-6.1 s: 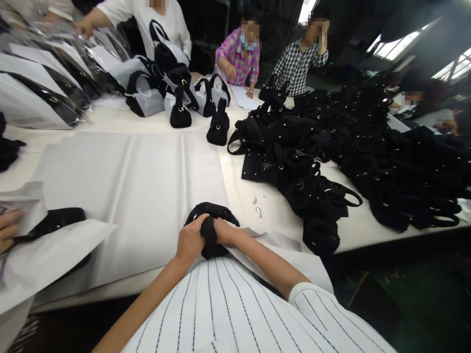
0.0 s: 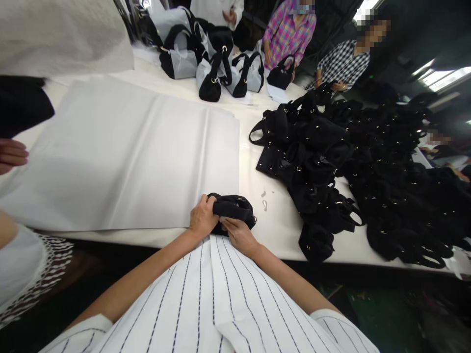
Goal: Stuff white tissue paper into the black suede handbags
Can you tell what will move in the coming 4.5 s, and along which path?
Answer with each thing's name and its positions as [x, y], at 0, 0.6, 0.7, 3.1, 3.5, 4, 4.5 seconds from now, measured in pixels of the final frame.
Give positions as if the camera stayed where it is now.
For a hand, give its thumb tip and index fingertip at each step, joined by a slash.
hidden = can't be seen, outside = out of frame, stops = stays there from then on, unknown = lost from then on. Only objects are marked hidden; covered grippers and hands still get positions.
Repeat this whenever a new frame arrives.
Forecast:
left hand: [216, 209]/[217, 203] [218, 213]/[222, 206] [220, 211]/[222, 203] [218, 221]/[222, 200] [221, 209]/[227, 198] [230, 200]/[228, 199] [227, 195]/[225, 197]
right hand: [230, 229]/[219, 221] [217, 208]/[217, 214] [218, 210]/[218, 212] unknown

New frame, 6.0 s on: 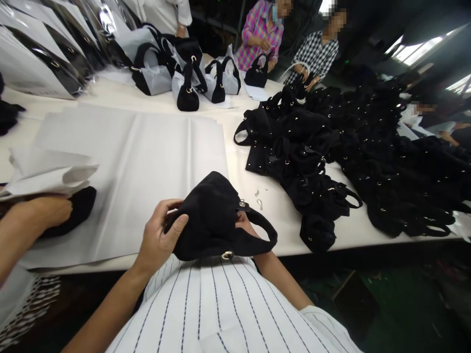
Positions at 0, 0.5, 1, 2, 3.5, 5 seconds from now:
black suede handbag: [212, 219] [207, 230] [207, 238] [213, 232] [216, 222] [246, 221]
left hand: [184, 214]/[184, 203] [188, 232]/[190, 224] [170, 232]/[175, 225] [189, 219]/[180, 237] [194, 211]/[194, 209] [241, 223]/[241, 215]
right hand: [223, 222]/[225, 222] [227, 231]/[223, 233] [234, 237]/[228, 238] [235, 224]/[227, 224] [224, 236]/[220, 237] [284, 229]/[273, 221]

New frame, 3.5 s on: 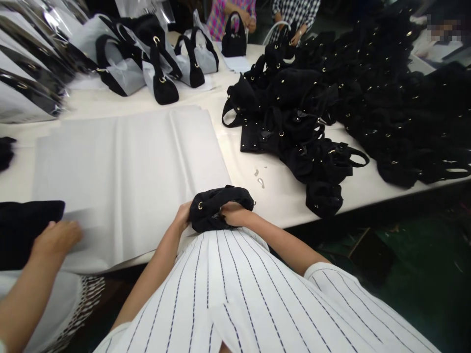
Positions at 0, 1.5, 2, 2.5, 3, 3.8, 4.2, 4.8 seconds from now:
black suede handbag: [219, 208] [247, 201] [273, 189] stops
white tissue paper sheet: [132, 181] [132, 181] [132, 181] [132, 181] [150, 186] [171, 190] [182, 194] [193, 190]
left hand: [191, 201]/[192, 199] [237, 203]/[238, 196] [228, 209]/[229, 207] [168, 217]/[171, 216] [154, 226]/[159, 227] [105, 187]/[90, 197] [125, 180]/[119, 180] [197, 180]/[199, 180]
right hand: [226, 218]/[223, 220] [278, 200]/[267, 195] [324, 212]/[311, 202] [205, 177]/[210, 187] [202, 172]/[207, 165] [239, 165]/[242, 165] unknown

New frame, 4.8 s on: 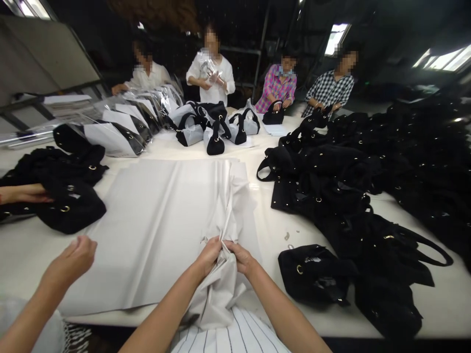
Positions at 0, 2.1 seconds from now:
white tissue paper sheet: [224, 250] [330, 313]
left hand: [233, 242]/[234, 241] [317, 338]/[327, 316]
right hand: [222, 243]/[217, 245] outside/[365, 343]

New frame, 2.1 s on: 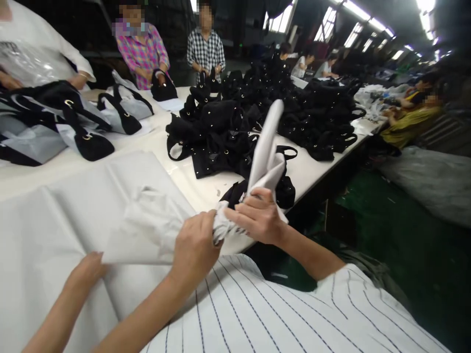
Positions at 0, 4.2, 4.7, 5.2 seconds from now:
black suede handbag: [237, 196] [196, 229] stops
white tissue paper sheet: [213, 216] [234, 239] [243, 237] [252, 236]
left hand: [219, 237]/[220, 220] [168, 246]/[166, 237] [169, 245]/[168, 238] [168, 245]/[158, 240]
right hand: [236, 217]/[225, 215] [182, 258]/[180, 249] unknown

